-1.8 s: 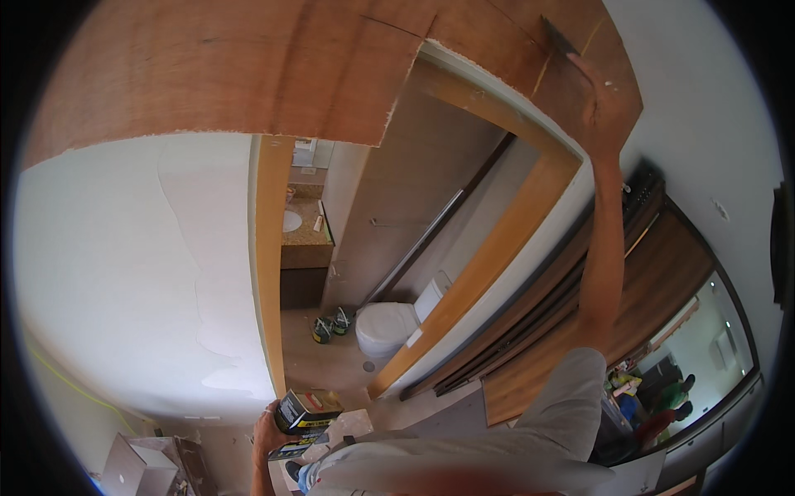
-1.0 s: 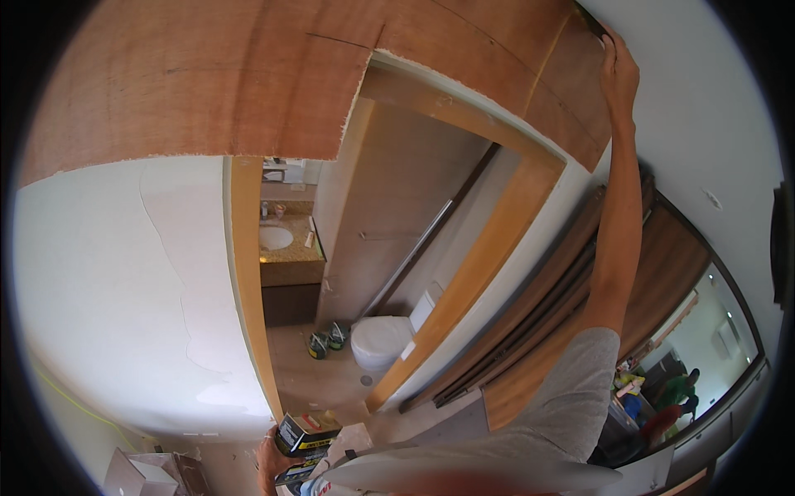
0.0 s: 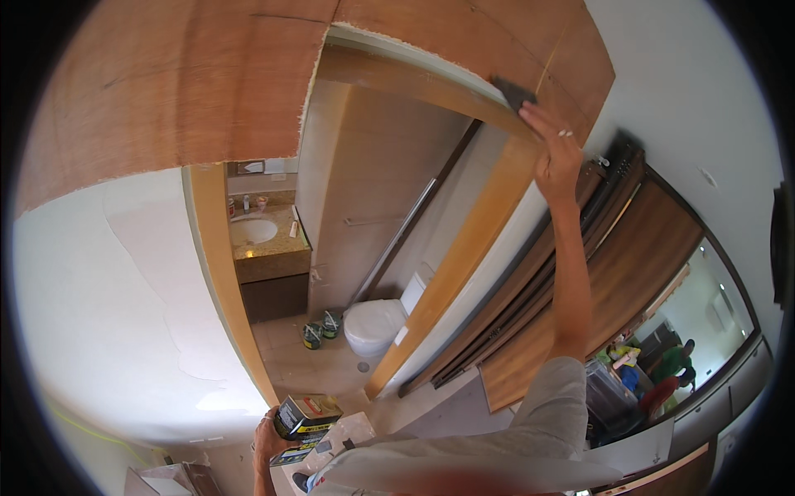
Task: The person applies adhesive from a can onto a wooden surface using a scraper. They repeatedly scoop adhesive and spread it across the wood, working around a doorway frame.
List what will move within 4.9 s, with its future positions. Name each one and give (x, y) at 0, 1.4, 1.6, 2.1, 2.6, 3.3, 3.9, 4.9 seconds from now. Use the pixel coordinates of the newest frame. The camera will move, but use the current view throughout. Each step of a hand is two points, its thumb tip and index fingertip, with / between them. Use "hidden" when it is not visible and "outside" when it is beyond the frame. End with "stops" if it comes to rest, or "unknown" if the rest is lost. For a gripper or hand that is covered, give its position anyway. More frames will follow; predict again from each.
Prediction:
metal scraper: (515, 95) (543, 100) (544, 133) (609, 45) (592, 64) (611, 95) (612, 64) (581, 130)
black and yellow adhesive can: (304, 423) (316, 423) (320, 426) (333, 425) (344, 415) (347, 414) (355, 406) (357, 412)
left hand: (302, 445)/(278, 410) (313, 445)/(288, 410) (317, 447)/(291, 412) (333, 448)/(302, 415) (342, 436)/(315, 402) (342, 435)/(318, 399) (352, 423)/(327, 394) (353, 434)/(330, 397)
right hand: (552, 132)/(528, 111) (567, 141)/(549, 115) (576, 152)/(564, 135) (619, 56)/(615, 41) (600, 88)/(594, 70) (623, 119)/(618, 104) (616, 80)/(613, 66) (575, 155)/(580, 139)

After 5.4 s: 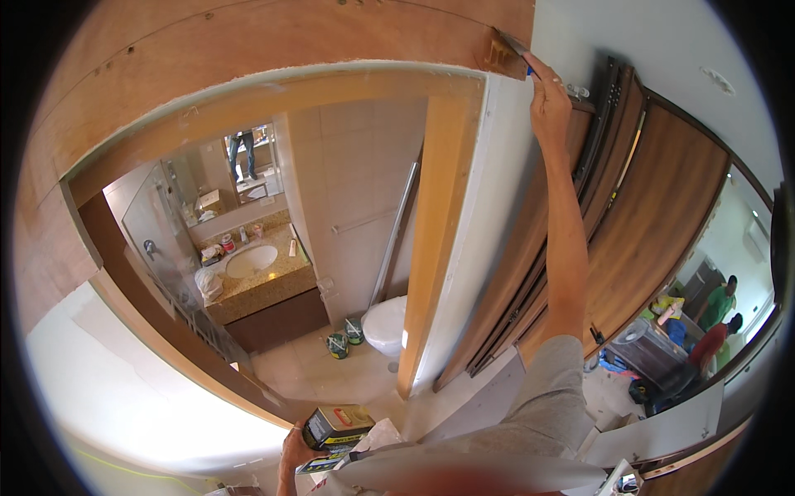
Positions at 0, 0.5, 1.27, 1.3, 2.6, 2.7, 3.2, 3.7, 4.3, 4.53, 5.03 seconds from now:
metal scraper: (512, 45) (507, 91) outside outside outside outside (526, 6) (519, 67) (504, 77) (524, 58) (447, 47)
black and yellow adhesive can: (334, 433) (342, 436) (339, 428) (339, 428) (345, 421) (345, 419) (340, 426) (341, 427) (335, 432) (325, 433) (300, 437)
left hand: (330, 454)/(308, 418) (336, 456)/(314, 419) (338, 449)/(312, 417) (338, 448)/(313, 416) (343, 441)/(322, 409) (343, 440)/(321, 407) (337, 445)/(314, 409) (335, 448)/(315, 411) (329, 454)/(309, 419) (319, 455)/(299, 422) (294, 457)/(280, 422)
right hand: (538, 82)/(527, 61) (539, 106)/(525, 89) outside (539, 0)/outside outside outside (552, 31)/(539, 17) (539, 95)/(526, 80) (514, 106)/(509, 85) (531, 80)/(532, 67) (458, 77)/(467, 68)

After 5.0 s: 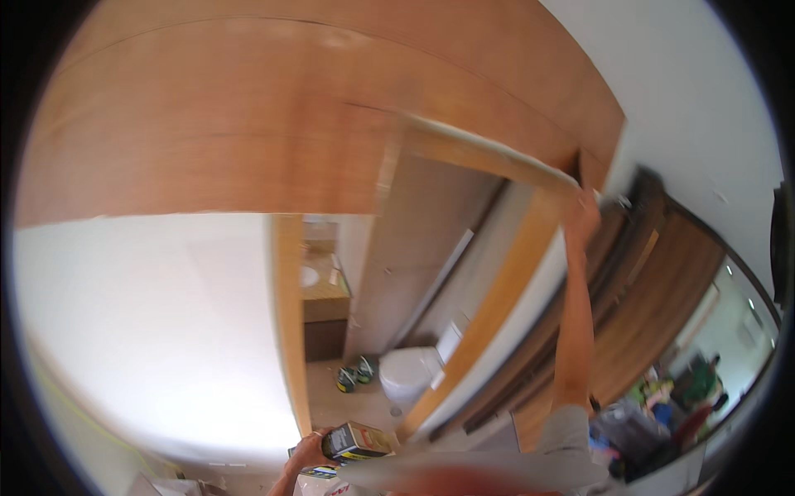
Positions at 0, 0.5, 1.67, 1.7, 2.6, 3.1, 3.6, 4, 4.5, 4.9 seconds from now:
metal scraper: (580, 170) hidden (400, 405) (397, 408) (412, 433) (385, 435) (365, 445) (393, 448) (359, 493) hidden
black and yellow adhesive can: (352, 445) (321, 448) (329, 464) (330, 465) (268, 492) (275, 492) outside outside hidden hidden
left hand: (341, 465)/(332, 429) (332, 469)/(298, 447) (348, 472)/(311, 467) (348, 472)/(312, 467) outside outside (287, 494)/(249, 482) outside unknown
right hand: (584, 191)/(585, 185) (417, 398)/(417, 399) (394, 400)/(394, 397) (393, 403)/(392, 401) (407, 425)/(413, 423) (382, 430)/(385, 430) (365, 437)/(364, 440) (392, 443)/(391, 443) (359, 486)/(360, 489) unknown

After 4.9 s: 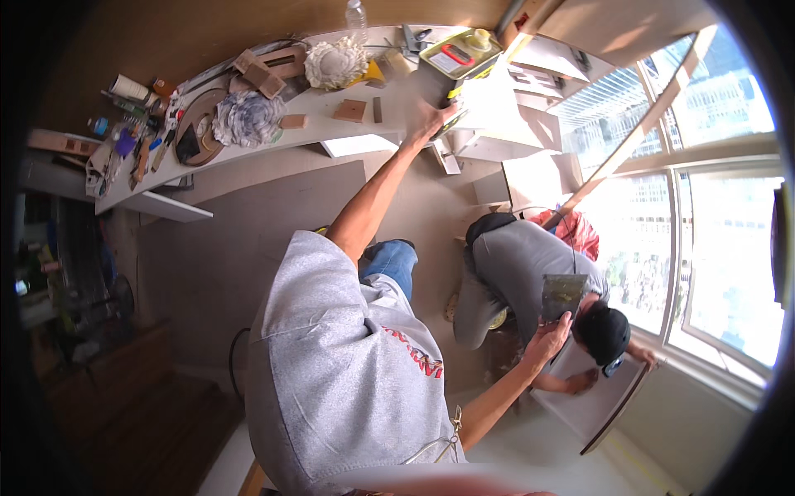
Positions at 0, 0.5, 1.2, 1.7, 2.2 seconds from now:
metal scraper: (563, 298) (463, 55) hidden hidden hidden
black and yellow adhesive can: (455, 72) (440, 79) hidden hidden hidden
left hand: (457, 109)/(428, 81) (458, 101)/(417, 70) (380, 215)/(335, 214) (370, 308)/(359, 327) (428, 351)/(428, 366)
right hand: (566, 315)/(562, 310) (492, 58)/(487, 67) (373, 62)/(367, 77) (305, 250)/(310, 253) (311, 318)/(297, 318)

